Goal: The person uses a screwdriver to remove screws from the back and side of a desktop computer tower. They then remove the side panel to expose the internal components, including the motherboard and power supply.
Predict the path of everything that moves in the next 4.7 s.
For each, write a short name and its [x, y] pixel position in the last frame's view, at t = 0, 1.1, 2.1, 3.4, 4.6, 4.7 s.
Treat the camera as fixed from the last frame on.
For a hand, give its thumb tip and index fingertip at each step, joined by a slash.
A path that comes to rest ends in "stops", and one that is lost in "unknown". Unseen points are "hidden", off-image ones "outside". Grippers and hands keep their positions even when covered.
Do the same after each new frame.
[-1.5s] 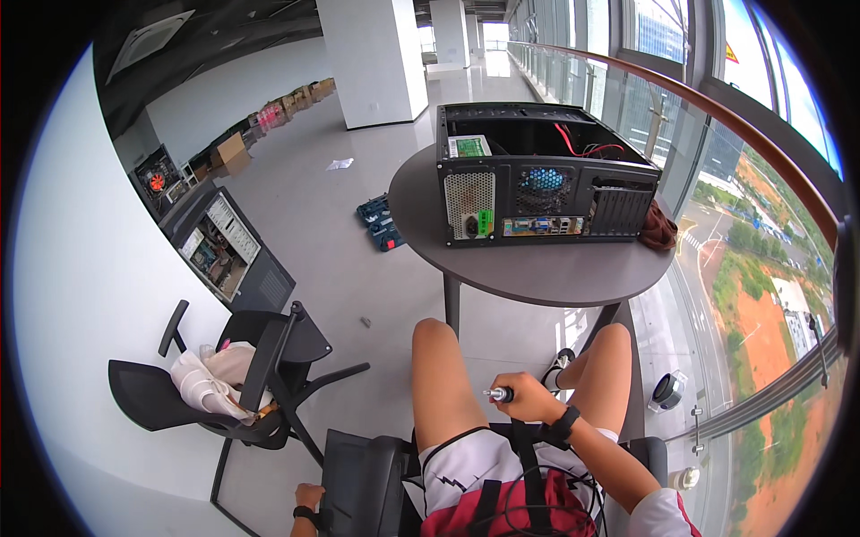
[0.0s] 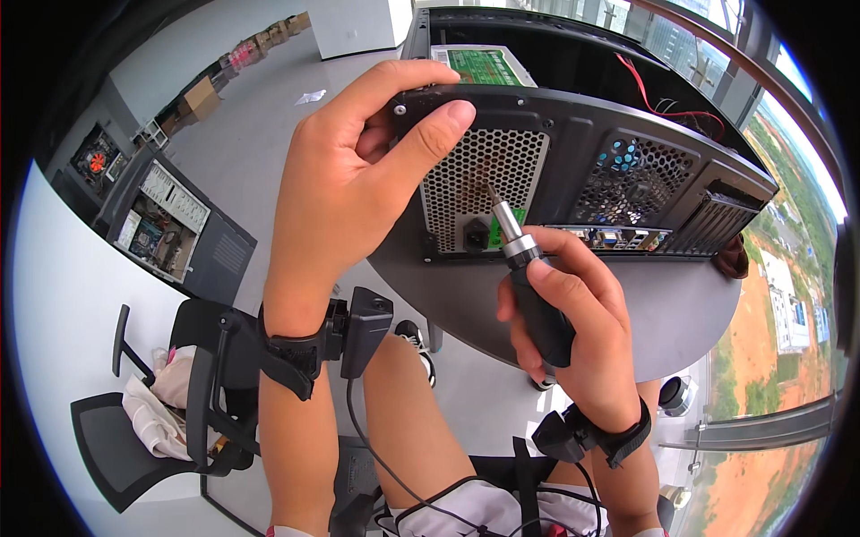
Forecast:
black desktop computer tower: [578, 141] [575, 192] [613, 194] [587, 115] [518, 177] [518, 177]
black-handled screwdriver: [529, 275] [612, 401] [578, 442] hidden outside outside
left hand: [460, 112]/[452, 84] [553, 313]/[508, 226] [538, 282]/[506, 216] [273, 270]/[272, 212] [243, 230]/[278, 170] [243, 217]/[282, 153]
right hand: [536, 265]/[511, 244] [574, 420]/[620, 374] [595, 407]/[538, 405] unknown

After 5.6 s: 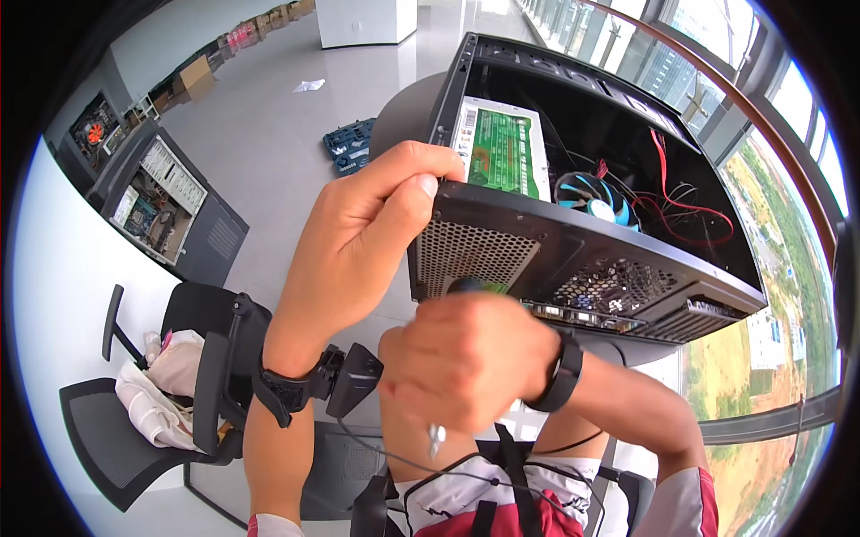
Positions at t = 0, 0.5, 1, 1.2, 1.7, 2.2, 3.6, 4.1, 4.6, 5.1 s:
black desktop computer tower: [580, 201] [586, 194] [584, 183] [580, 179] [584, 174] [579, 178] [539, 183] stops
black-handled screwdriver: [447, 376] [450, 361] [437, 344] [409, 437] [472, 489] [514, 519] [590, 413] stops
left hand: [423, 195]/[456, 197] [438, 154]/[460, 162] [432, 153]/[459, 156] [429, 137]/[451, 146] [449, 148]/[466, 149] [456, 211]/[453, 139] [528, 417]/[534, 419] [532, 436]/[536, 437] [526, 447]/[533, 451] [535, 451]/[533, 451]
right hand: [375, 437]/[378, 404] [382, 465]/[372, 453] [390, 380]/[388, 372] [379, 341]/[386, 331] [482, 524]/[483, 508] [514, 520]/[515, 507] [590, 423]/[585, 402] stops

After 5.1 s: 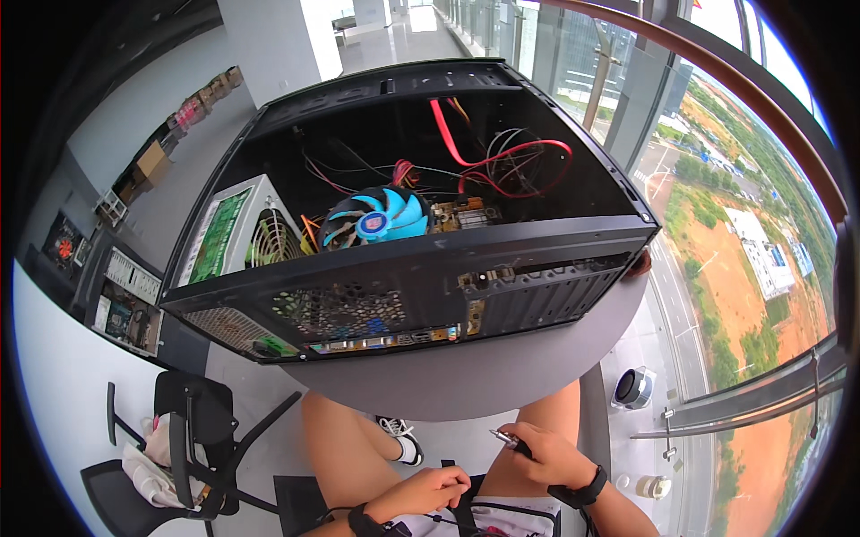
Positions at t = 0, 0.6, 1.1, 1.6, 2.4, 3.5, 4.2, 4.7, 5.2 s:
black-handled screwdriver: [516, 444] [519, 443] [520, 442] [515, 446] [499, 455] [501, 453] [518, 454] [676, 337] [648, 257]
left hand: [463, 490]/[466, 490] [465, 475]/[463, 473] [459, 473]/[462, 468] [450, 476]/[462, 472] [408, 311]/[396, 239] [413, 309]/[366, 273] [365, 307]/[335, 262] [173, 240]/[188, 260] [219, 218]/[224, 242]
right hand: [516, 455]/[504, 430] [524, 454]/[510, 434] [525, 454]/[510, 434] [522, 457]/[506, 436] [505, 464]/[491, 441] [505, 463]/[492, 442] [506, 462]/[511, 456] [673, 291]/[664, 325] [626, 223]/[605, 206]

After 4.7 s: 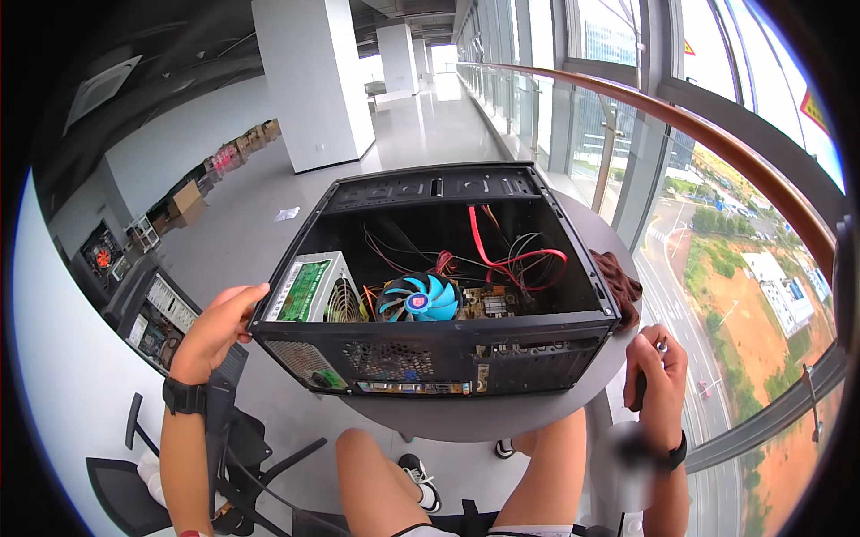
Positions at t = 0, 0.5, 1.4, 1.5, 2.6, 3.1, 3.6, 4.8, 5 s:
black desktop computer tower: [437, 282] [436, 281] [443, 278] [443, 277] [433, 240] [424, 230] [422, 220] [432, 217] [432, 217]
black-handled screwdriver: [648, 369] [623, 312] [583, 245] [583, 245] [621, 315] [601, 309] [578, 292] [599, 310] [626, 271]
left hand: [261, 283]/[269, 302] [299, 274]/[298, 293] [294, 272]/[299, 295] [294, 271]/[299, 295] [279, 326]/[277, 342] [286, 334]/[284, 334] [307, 314]/[300, 313] [390, 472]/[389, 470] [421, 500]/[422, 501]
right hand: [641, 335]/[639, 362] [601, 290]/[593, 278] [579, 268]/[572, 236] [578, 267]/[571, 231] [598, 335]/[598, 273] [588, 326]/[590, 272] [557, 300]/[591, 249] [602, 281]/[587, 276] [624, 242]/[614, 240]

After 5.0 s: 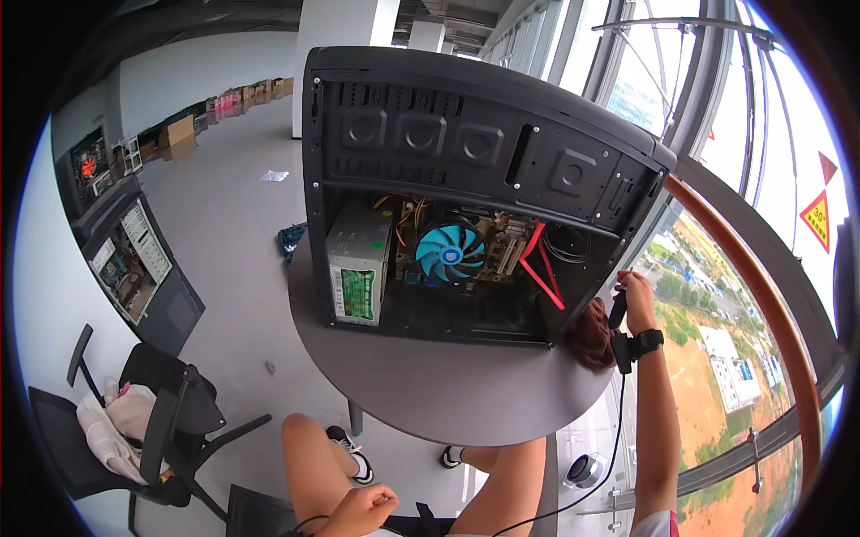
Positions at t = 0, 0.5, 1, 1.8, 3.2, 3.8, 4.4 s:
black-handled screwdriver: [619, 305] [601, 342] [570, 395] [537, 362] [502, 311] [464, 314] [405, 322]
left hand: [394, 499]/[394, 500] [403, 503]/[401, 504] [410, 517]/[405, 519] [407, 517]/[400, 518] [413, 531]/[406, 529] stops
right hand: [624, 279]/[615, 275] [598, 275]/[594, 268] [574, 380]/[558, 369] [539, 361]/[533, 351] [504, 297]/[497, 306] [483, 315]/[473, 321] [434, 333]/[421, 329]

